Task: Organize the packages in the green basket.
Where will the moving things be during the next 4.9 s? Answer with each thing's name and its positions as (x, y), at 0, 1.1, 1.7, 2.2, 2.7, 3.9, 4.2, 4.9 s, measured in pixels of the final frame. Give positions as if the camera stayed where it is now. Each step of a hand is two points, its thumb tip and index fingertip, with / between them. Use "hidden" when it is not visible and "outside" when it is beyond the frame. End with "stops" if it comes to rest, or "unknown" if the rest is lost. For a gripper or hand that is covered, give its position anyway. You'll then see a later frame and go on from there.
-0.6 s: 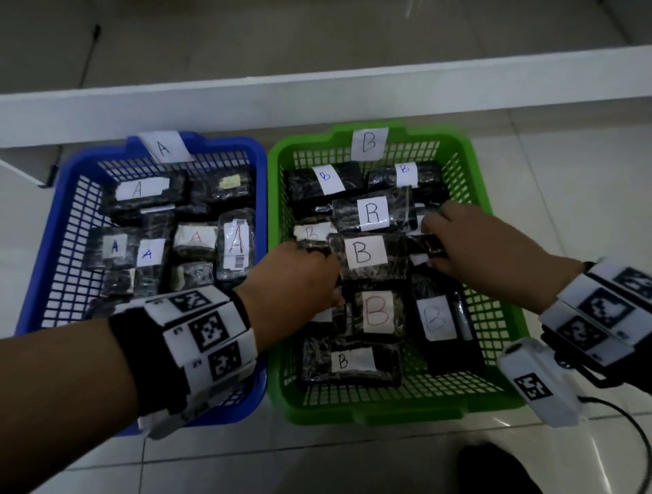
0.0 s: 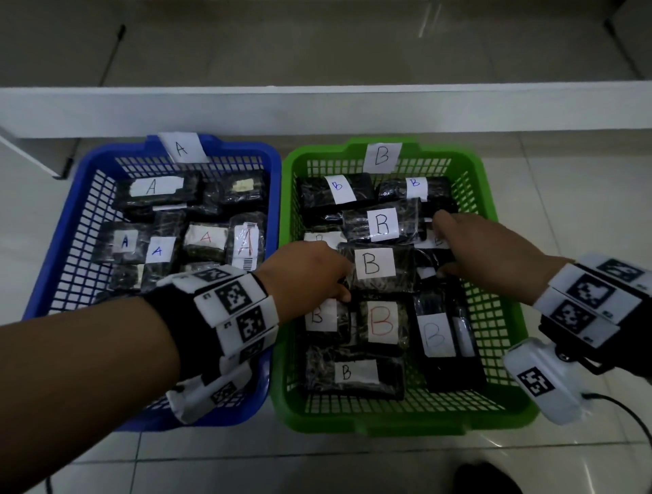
dark plastic-wrapped package with B label: (433, 236) (438, 246) (436, 252) stops
left hand: (354, 289)/(333, 283) (355, 259)/(355, 259) (317, 336)/(359, 274) (319, 336)/(361, 273) (335, 206)/(335, 175) (334, 200)/(340, 165) (333, 196)/(346, 170) (317, 188)/(335, 172)
right hand: (439, 275)/(438, 239) (432, 258)/(445, 224) (384, 368)/(383, 324) (392, 350)/(377, 323) (387, 340)/(369, 321) (409, 242)/(406, 197) (415, 243)/(408, 197) (419, 220)/(424, 189)

